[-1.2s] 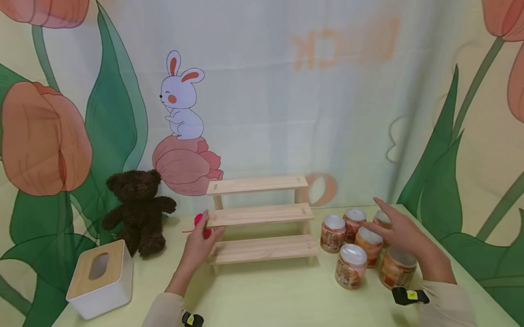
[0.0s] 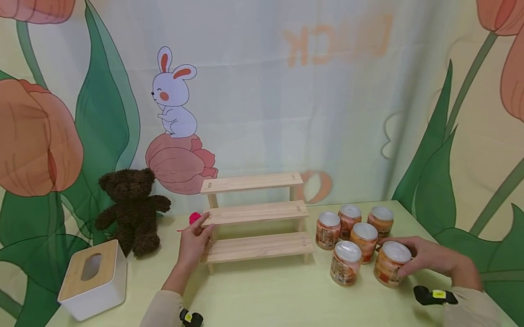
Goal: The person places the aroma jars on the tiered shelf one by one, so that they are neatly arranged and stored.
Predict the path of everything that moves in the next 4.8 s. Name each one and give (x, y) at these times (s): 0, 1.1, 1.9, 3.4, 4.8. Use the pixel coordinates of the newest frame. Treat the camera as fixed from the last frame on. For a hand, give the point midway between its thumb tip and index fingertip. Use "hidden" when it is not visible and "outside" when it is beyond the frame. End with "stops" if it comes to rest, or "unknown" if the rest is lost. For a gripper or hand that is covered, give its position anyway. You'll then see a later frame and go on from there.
orange aroma jar with white lid: (392, 263) (365, 222) (279, 197) (222, 170) (220, 170)
right hand: (380, 249) (354, 208) (272, 188) (218, 162) (313, 190)

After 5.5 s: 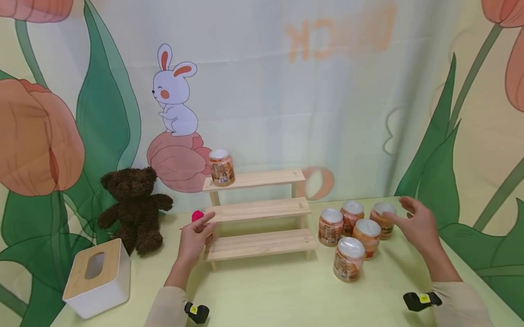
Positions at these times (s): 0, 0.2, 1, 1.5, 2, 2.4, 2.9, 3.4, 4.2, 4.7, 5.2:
orange aroma jar with white lid: (382, 220) (382, 220) (383, 220) (391, 217) (384, 200) (347, 195) (304, 184) (273, 174) (255, 168) stops
right hand: (382, 200) (382, 206) (373, 209) (378, 205) (374, 189) (337, 184) (295, 175) (266, 166) (249, 161) (247, 158) (264, 157)

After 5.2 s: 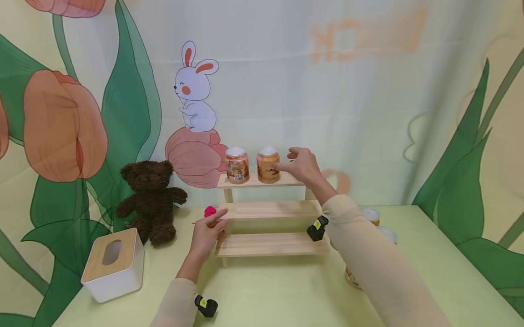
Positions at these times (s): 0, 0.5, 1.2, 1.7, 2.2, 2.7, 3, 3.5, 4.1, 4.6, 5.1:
orange aroma jar with white lid: (388, 237) (388, 237) (388, 237) (388, 237) (386, 245) (389, 244) (396, 235) (364, 219) (316, 216) (273, 208) (245, 200)
right hand: (279, 157) (315, 167) (365, 199) (376, 218) (371, 230) (376, 228) (383, 220) (355, 205) (308, 204) (267, 197) (242, 191)

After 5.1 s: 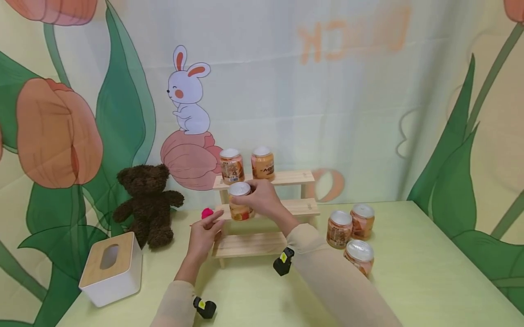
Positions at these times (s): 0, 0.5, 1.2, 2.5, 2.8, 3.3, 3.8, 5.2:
orange aroma jar with white lid: (359, 258) (359, 258) (359, 258) (358, 261) (359, 261) (350, 246) (320, 230) (271, 197)
right hand: (237, 192) (232, 188) (276, 193) (349, 247) (350, 244) (342, 232) (313, 215) (265, 187)

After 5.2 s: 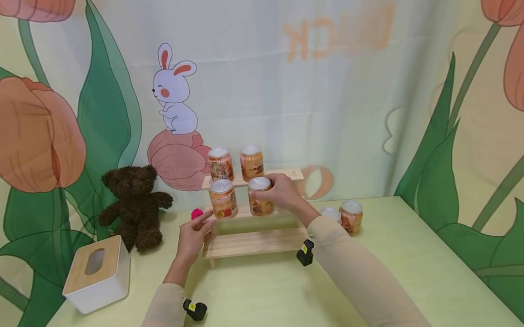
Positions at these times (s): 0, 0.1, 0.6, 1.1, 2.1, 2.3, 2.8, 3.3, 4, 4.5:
orange aroma jar with white lid: (350, 217) (350, 217) (350, 217) (350, 217) (350, 217) (350, 217) (351, 218) (353, 218) (368, 214) (332, 226)
right hand: (255, 186) (255, 186) (255, 185) (274, 187) (349, 198) (352, 203) (344, 206) (344, 206) (359, 204) (325, 215)

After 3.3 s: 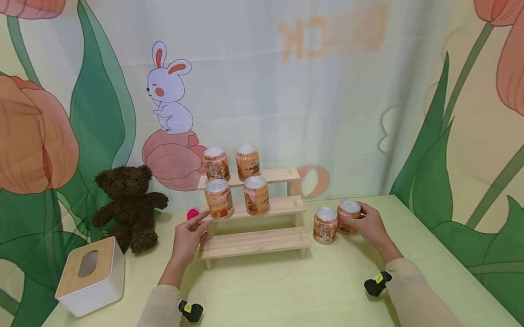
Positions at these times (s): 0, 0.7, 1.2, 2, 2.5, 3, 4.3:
orange aroma jar with white lid: (349, 217) (363, 213) (328, 225) (266, 239) (248, 236) (236, 234) (232, 232)
right hand: (340, 205) (355, 203) (321, 214) (261, 228) (246, 224) (234, 223) (274, 215)

